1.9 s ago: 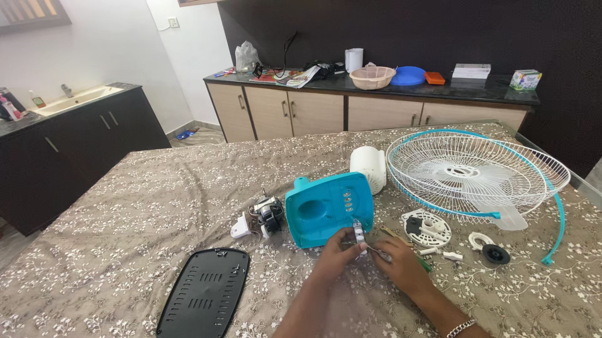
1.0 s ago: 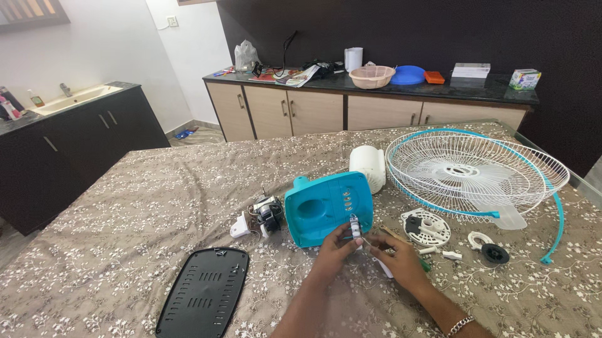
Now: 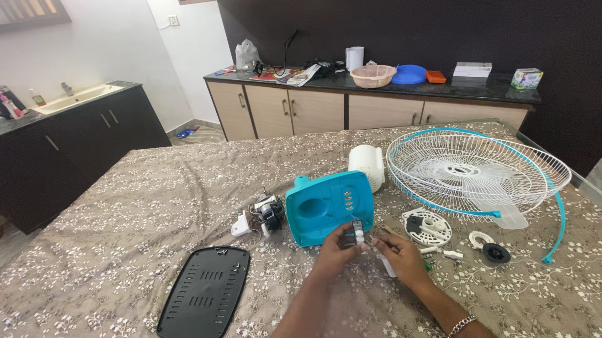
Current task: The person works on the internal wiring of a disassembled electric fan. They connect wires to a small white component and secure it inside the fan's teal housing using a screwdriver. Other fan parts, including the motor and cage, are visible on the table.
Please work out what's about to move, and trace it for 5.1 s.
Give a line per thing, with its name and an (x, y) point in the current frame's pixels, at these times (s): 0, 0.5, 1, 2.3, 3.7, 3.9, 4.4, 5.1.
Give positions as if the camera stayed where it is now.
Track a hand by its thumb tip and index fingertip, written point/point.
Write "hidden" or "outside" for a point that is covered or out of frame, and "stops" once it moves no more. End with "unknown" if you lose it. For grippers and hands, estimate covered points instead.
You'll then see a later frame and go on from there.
right hand: (375, 243)/(374, 240) (375, 247)/(373, 239) (374, 253)/(375, 244) (373, 258)/(374, 248) (372, 256)/(373, 245) (371, 252)/(374, 244) stops

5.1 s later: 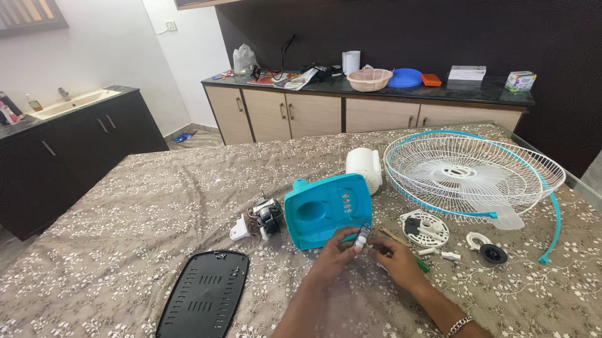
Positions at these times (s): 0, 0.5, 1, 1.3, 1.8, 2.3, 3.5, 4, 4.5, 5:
black switch block with white buttons: (362, 238) (360, 238) (361, 238) (361, 240) (355, 237) (344, 234) (340, 238) (330, 239) (323, 257) (323, 257)
white cylindrical capacitor: hidden hidden hidden hidden (377, 258) (380, 252) (381, 237) (366, 251) (365, 254) (362, 257)
left hand: (359, 247)/(357, 231) (360, 248)/(359, 233) (360, 247)/(359, 236) (359, 246)/(360, 236) (353, 238)/(348, 223) (358, 248)/(343, 219) (353, 245)/(336, 229) (336, 244)/(324, 228) (305, 226)/(284, 223) (292, 233)/(284, 217)
right hand: (369, 253)/(369, 244) (370, 250)/(369, 245) (374, 259)/(371, 248) (373, 257)/(370, 247) (366, 262)/(372, 238) (375, 260)/(376, 242) (386, 238)/(390, 225) (370, 254)/(375, 244) (371, 262)/(371, 248) (371, 264)/(366, 246)

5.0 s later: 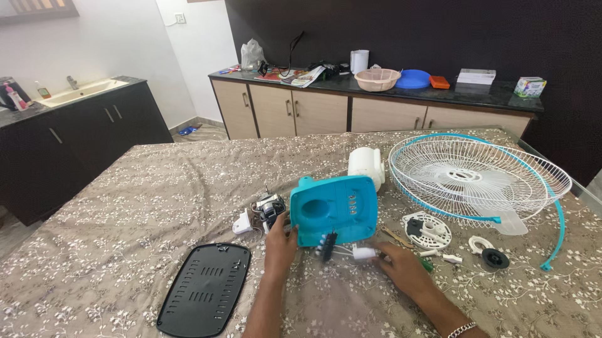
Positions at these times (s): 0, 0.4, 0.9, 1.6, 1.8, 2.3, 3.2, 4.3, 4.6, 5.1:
white cylindrical capacitor: (364, 253) (364, 258) (364, 257) (365, 258) (365, 257) (365, 258) (365, 258) (358, 258) (357, 258) (365, 235)
left hand: (296, 227)/(288, 211) (273, 221)/(270, 221) (233, 265)/(228, 257) (242, 261)/(239, 263) (260, 253)/(261, 253) (361, 258)/(359, 249) (340, 247)/(330, 234) (351, 261)/(344, 243) (353, 270)/(349, 252) (358, 245)/(358, 232)
right hand: (373, 261)/(369, 243) (369, 271)/(365, 247) (371, 258)/(373, 249) (372, 258)/(376, 249) (374, 257)/(376, 251) (377, 252)/(371, 239) (388, 240)/(379, 249) (376, 251)/(373, 243) (378, 248)/(376, 239) (382, 243)/(381, 235)

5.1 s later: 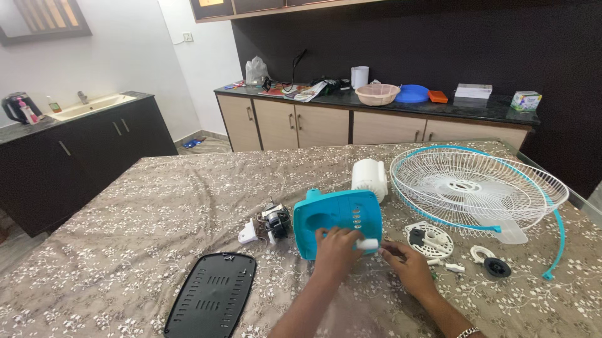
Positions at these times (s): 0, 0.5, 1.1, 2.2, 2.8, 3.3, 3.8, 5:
white cylindrical capacitor: (367, 244) (368, 214) (368, 214) (368, 214) (364, 213) (370, 221) (366, 222) (364, 222)
left hand: (360, 254)/(360, 240) (366, 227)/(357, 207) (365, 225)/(362, 205) (361, 222)/(361, 208) (359, 223)/(358, 208) (363, 231)/(361, 215) stops
right hand: (384, 252)/(383, 245) (386, 230)/(381, 225) (378, 219)/(373, 213) (379, 224)/(375, 218) (375, 237)/(370, 232) (385, 245)/(378, 243) (370, 225)/(367, 218) (368, 222)/(368, 219)

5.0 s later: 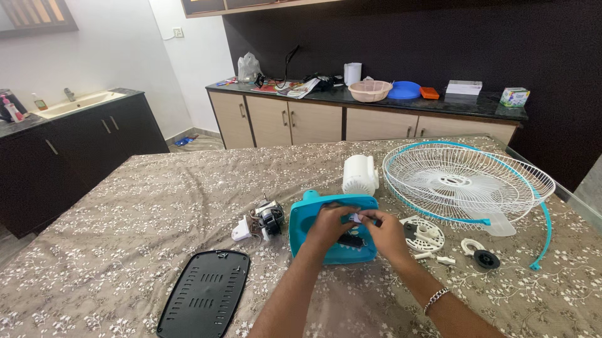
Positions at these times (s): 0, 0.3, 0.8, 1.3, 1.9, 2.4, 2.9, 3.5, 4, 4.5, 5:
green-handled screwdriver: hidden hidden hidden hidden hidden (407, 259) (414, 230) (373, 229) (371, 225) stops
right hand: (361, 218)/(361, 215) (360, 216)/(363, 216) (360, 215)/(364, 214) (358, 218)/(362, 216) (362, 217)/(367, 213) (409, 271)/(415, 261) (410, 236)/(412, 233) (370, 238)/(375, 223) (368, 235)/(372, 220) stops

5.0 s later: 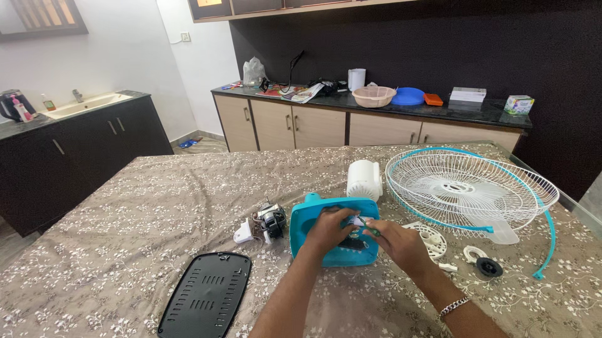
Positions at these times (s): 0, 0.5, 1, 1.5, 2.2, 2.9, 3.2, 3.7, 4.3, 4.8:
green-handled screwdriver: (370, 228) (366, 222) (363, 223) (363, 224) (395, 221) (392, 224) (381, 226) (403, 218) (383, 229) (376, 230)
right hand: (367, 237)/(371, 223) (371, 236)/(367, 223) (364, 243)/(359, 231) (365, 245)/(357, 235) (385, 221)/(386, 214) (378, 219)/(381, 226) (372, 231)/(373, 220) (396, 225)/(395, 213) (377, 238)/(375, 225) (370, 237)/(371, 223)

